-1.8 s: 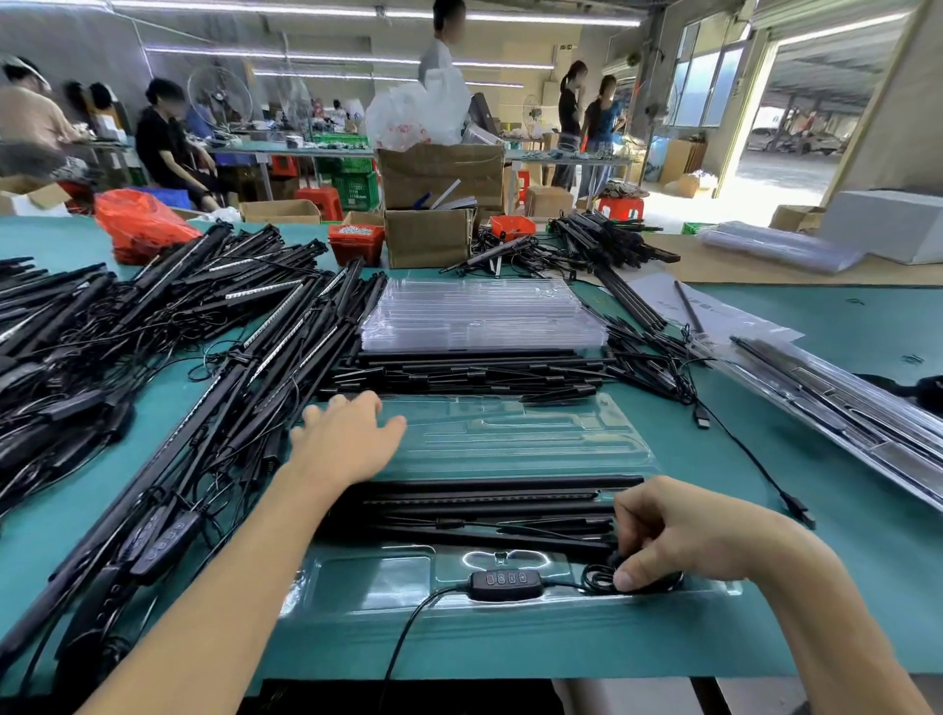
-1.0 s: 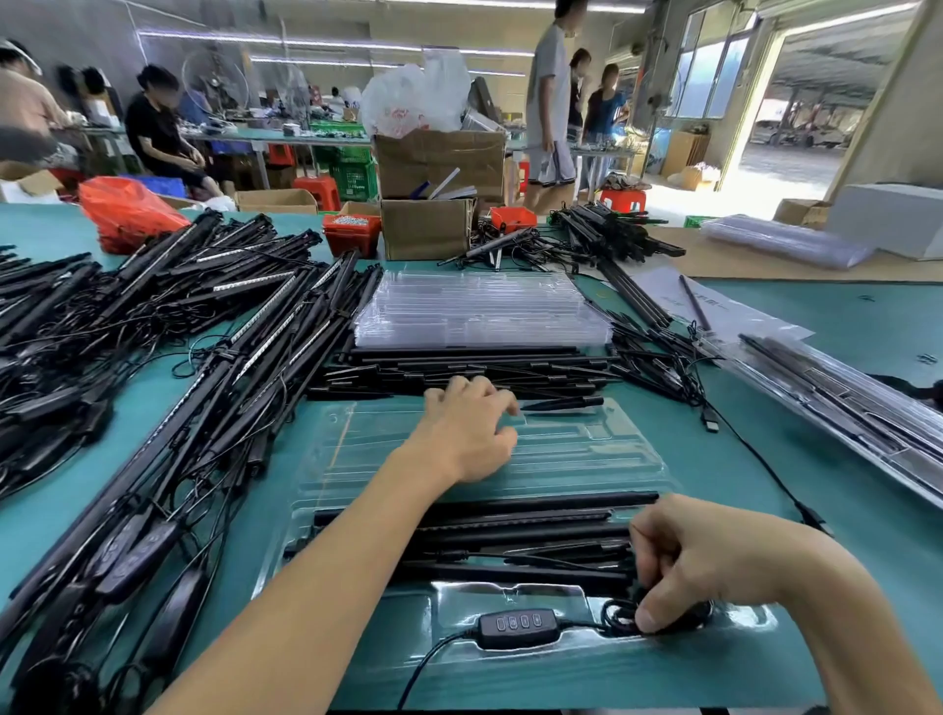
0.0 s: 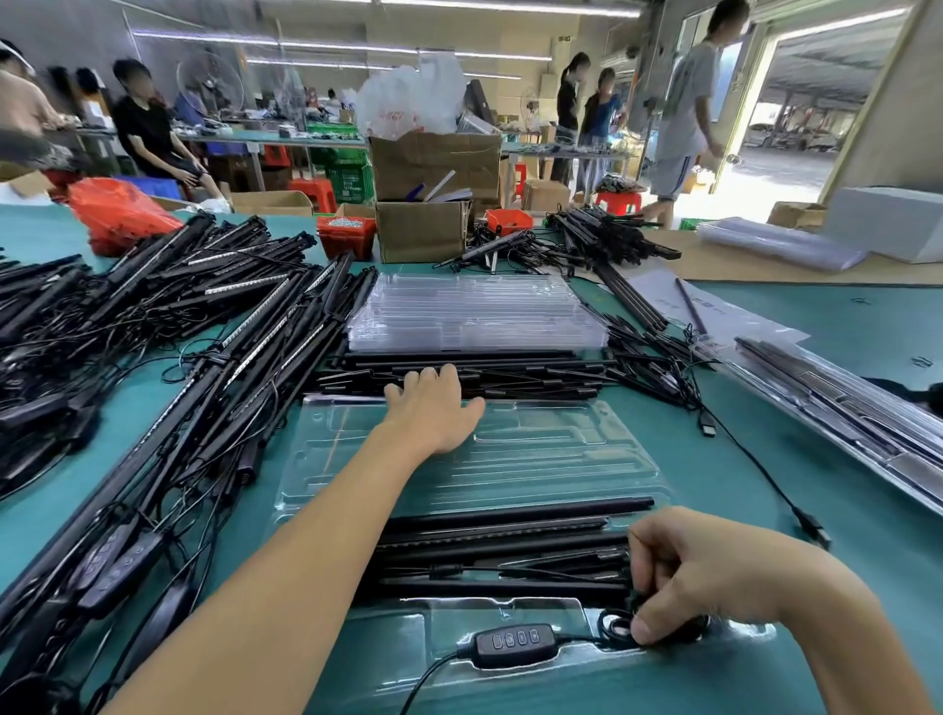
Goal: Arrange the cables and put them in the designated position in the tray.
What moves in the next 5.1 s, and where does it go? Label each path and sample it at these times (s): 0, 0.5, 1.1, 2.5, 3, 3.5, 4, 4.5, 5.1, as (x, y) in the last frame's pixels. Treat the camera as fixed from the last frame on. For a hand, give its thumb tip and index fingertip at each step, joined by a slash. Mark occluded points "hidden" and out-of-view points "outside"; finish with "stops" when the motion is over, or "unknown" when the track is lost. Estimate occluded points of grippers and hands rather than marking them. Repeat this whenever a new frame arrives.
clear clamshell tray filled with black lamp parts: (489, 534) (491, 513) (499, 557) (494, 530) (486, 531) (488, 524) (491, 519) (490, 521) (484, 511)
black USB cable with inline controller: (513, 644) (506, 617) (515, 635) (480, 589) stops
left hand: (478, 394)/(450, 393) (492, 341)/(489, 328) (522, 480)/(503, 451) (517, 506)/(483, 449) (518, 523)/(481, 450) (519, 512)/(477, 442) (518, 506)/(476, 435) (517, 505)/(475, 434) (508, 494)/(467, 428)
right hand: (632, 648)/(641, 589) (611, 617)/(629, 570) (617, 611)/(650, 562) (656, 570)/(644, 573) (666, 494)/(688, 528) (670, 513)/(690, 549) (673, 523)/(697, 549) (669, 519)/(695, 545) (664, 522)/(685, 536)

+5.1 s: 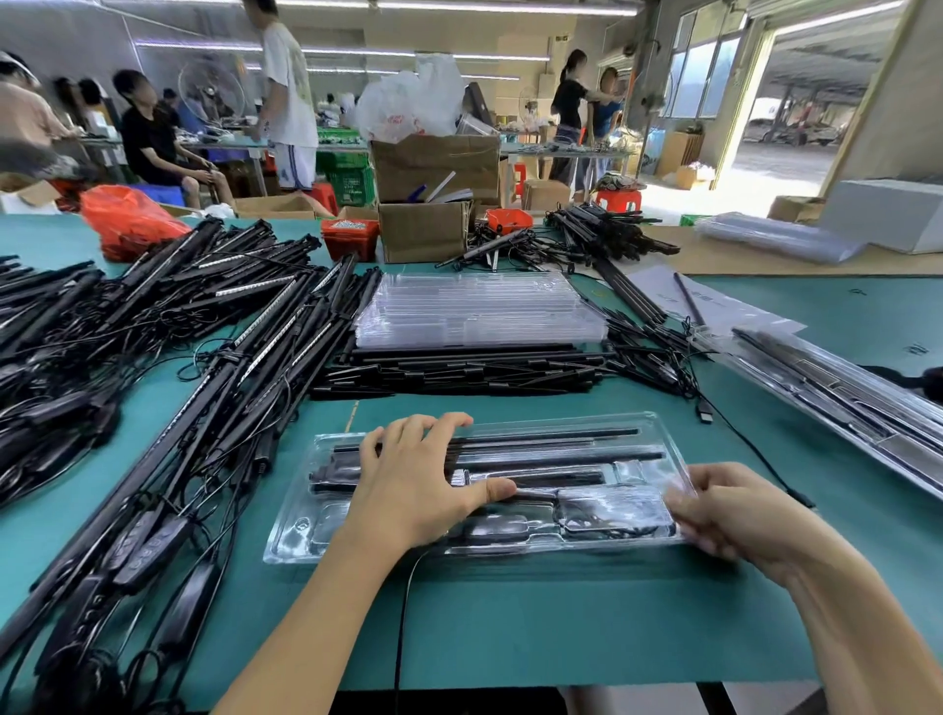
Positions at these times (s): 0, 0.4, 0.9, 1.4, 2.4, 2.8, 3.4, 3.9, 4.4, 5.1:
left hand: (512, 475)/(472, 416) (502, 460)/(469, 411) (495, 474)/(473, 447) (496, 471)/(473, 448) (498, 490)/(484, 439) (510, 514)/(484, 436) (515, 512)/(483, 434) (513, 510)/(484, 425) (512, 506)/(485, 424) (514, 516)/(487, 424)
right hand: (662, 502)/(683, 514) (660, 486)/(674, 507) (598, 561)/(584, 491) (606, 527)/(588, 485) (568, 495)/(602, 491) (560, 499)/(593, 482) (494, 494)/(523, 408) (492, 499)/(528, 421) (499, 497)/(534, 423) (506, 500)/(528, 425)

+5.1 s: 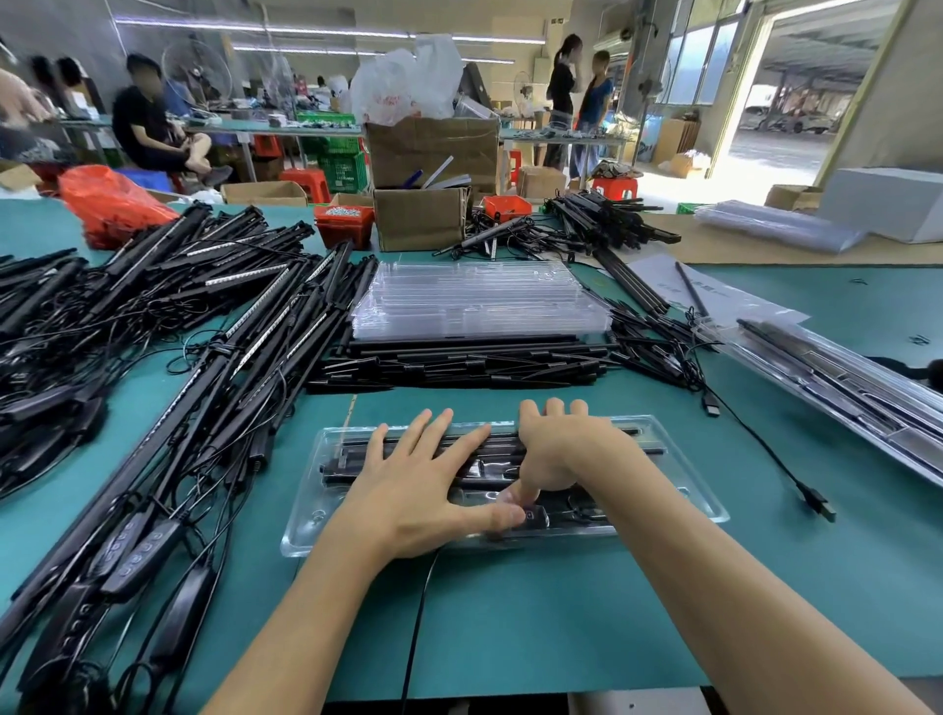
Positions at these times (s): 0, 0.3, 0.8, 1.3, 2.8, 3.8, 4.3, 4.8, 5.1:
clear clamshell tray filled with black lamp parts: (501, 482) (503, 480) (499, 477) (526, 458) (519, 454) (513, 450) (516, 451) (529, 442) (522, 432)
black USB cable with inline controller: (435, 560) (435, 560) (439, 574) (364, 515) (303, 493) (314, 453) (337, 460) (303, 486) (306, 471)
left hand: (520, 515)/(489, 418) (508, 576)/(500, 433) (438, 591)/(406, 596) (444, 425)/(483, 493) (286, 494)/(243, 541) (304, 420)/(266, 438) (376, 526)/(365, 426) (380, 451)/(366, 450) (377, 438)/(368, 447)
right hand: (509, 496)/(530, 418) (497, 502)/(529, 420) (496, 497)/(529, 419) (523, 471)/(543, 396) (522, 460)/(536, 397) (527, 458)/(537, 390) (526, 454)/(543, 388) (529, 437)/(544, 390) (532, 406)/(545, 389)

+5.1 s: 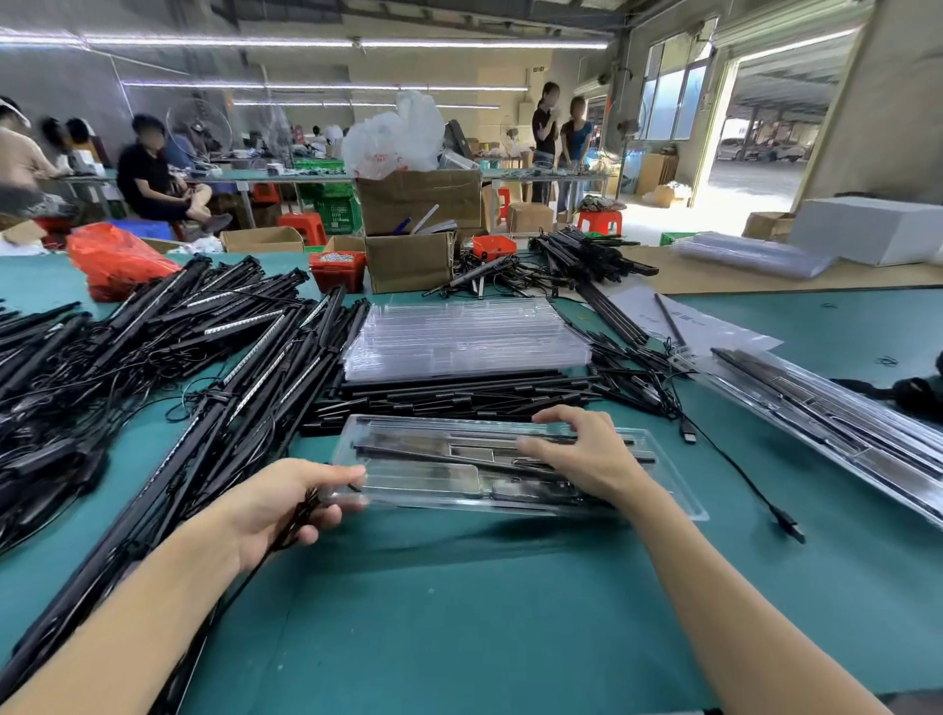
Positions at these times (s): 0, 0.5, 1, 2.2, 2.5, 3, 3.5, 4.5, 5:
clear clamshell tray filled with black lamp parts: (508, 466) (489, 402) (520, 379) (713, 339) (781, 383) (795, 392) (790, 386) (747, 388) (747, 388)
black USB cable with inline controller: (302, 512) (268, 470) (288, 459) (528, 332) (569, 344) (615, 370) (605, 376) (635, 357) (635, 357)
left hand: (369, 477)/(362, 485) (327, 426)/(322, 431) (330, 392)/(352, 435) (388, 457)/(408, 469) (390, 457)/(411, 467) (392, 460)/(413, 470) (394, 459)/(413, 470) (395, 461)/(414, 473) (415, 443)/(414, 453)
right hand: (517, 440)/(530, 422) (453, 473)/(442, 551) (521, 398)/(532, 409) (693, 343)/(699, 352) (764, 369)/(761, 376) (764, 405)/(764, 400) (762, 391)/(756, 392) (691, 402)/(704, 400) (699, 413)/(709, 410)

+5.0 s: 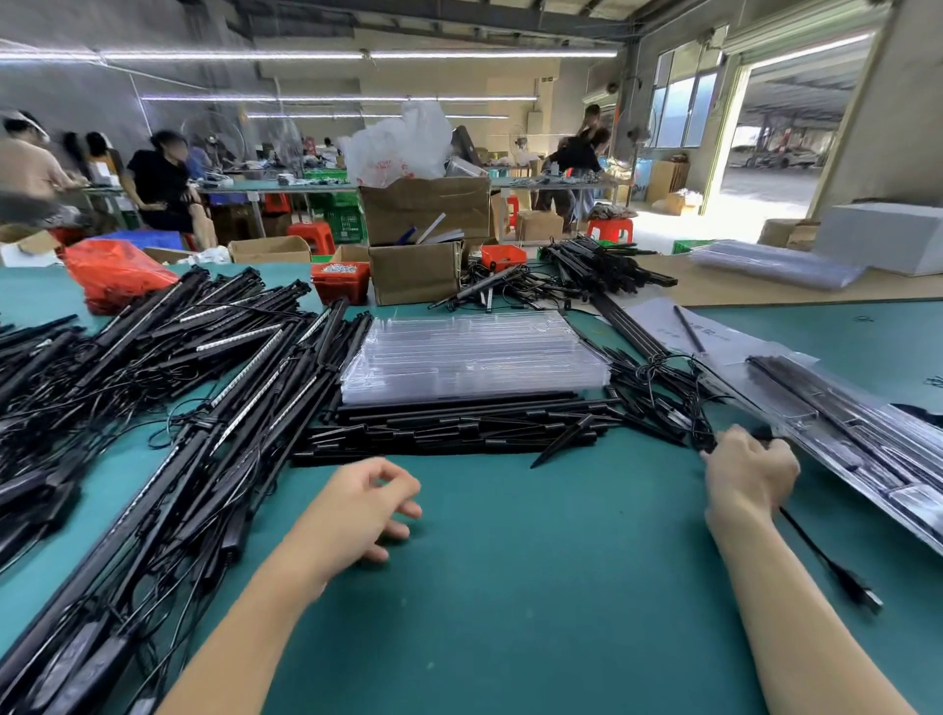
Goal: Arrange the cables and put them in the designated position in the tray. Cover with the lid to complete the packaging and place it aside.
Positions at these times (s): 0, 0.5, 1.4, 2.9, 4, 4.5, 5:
empty clear clamshell tray: hidden (481, 350) (482, 347) (489, 345) (566, 382) (588, 545) (542, 558)
left hand: (414, 479)/(413, 490) (391, 424)/(377, 367) (392, 378)/(395, 366) (429, 389)/(417, 372) (435, 432)/(434, 428) (427, 439)/(403, 483) (385, 481)/(363, 457)
right hand: (734, 444)/(744, 439) (719, 418)/(711, 433) (655, 415)/(648, 447) (652, 423)/(646, 453) (713, 409)/(672, 436) unknown

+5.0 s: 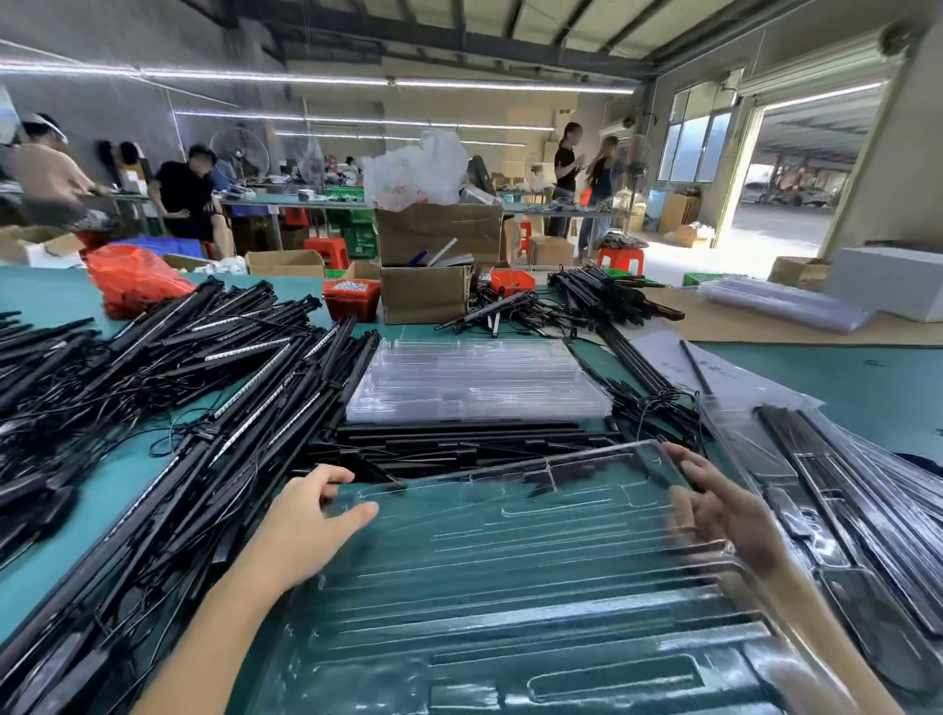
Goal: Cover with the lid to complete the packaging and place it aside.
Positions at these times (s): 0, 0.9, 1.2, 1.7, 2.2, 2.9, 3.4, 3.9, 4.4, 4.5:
empty clear clamshell tray: (530, 597) (495, 620) (485, 623) (485, 632) (477, 637) stops
black rod: hidden hidden hidden hidden (482, 430) (502, 416) (482, 599) (490, 634) (482, 624) (481, 624)
left hand: (378, 504)/(358, 478) (397, 573)/(360, 495) (389, 547)/(357, 491) (446, 449)/(429, 419) (412, 442)/(415, 439) (402, 414)/(391, 433) (367, 564)/(345, 559) (370, 647)/(367, 613) (369, 637)/(365, 603) (367, 638)/(367, 602)
right hand: (682, 473)/(654, 452) (615, 520)/(603, 483) (599, 530)/(597, 488) (610, 535)/(599, 512) (598, 532)/(601, 513) (599, 528)/(600, 512) (591, 526)/(598, 512) (591, 526)/(598, 512) (598, 509)/(600, 499) (601, 504)/(599, 487)

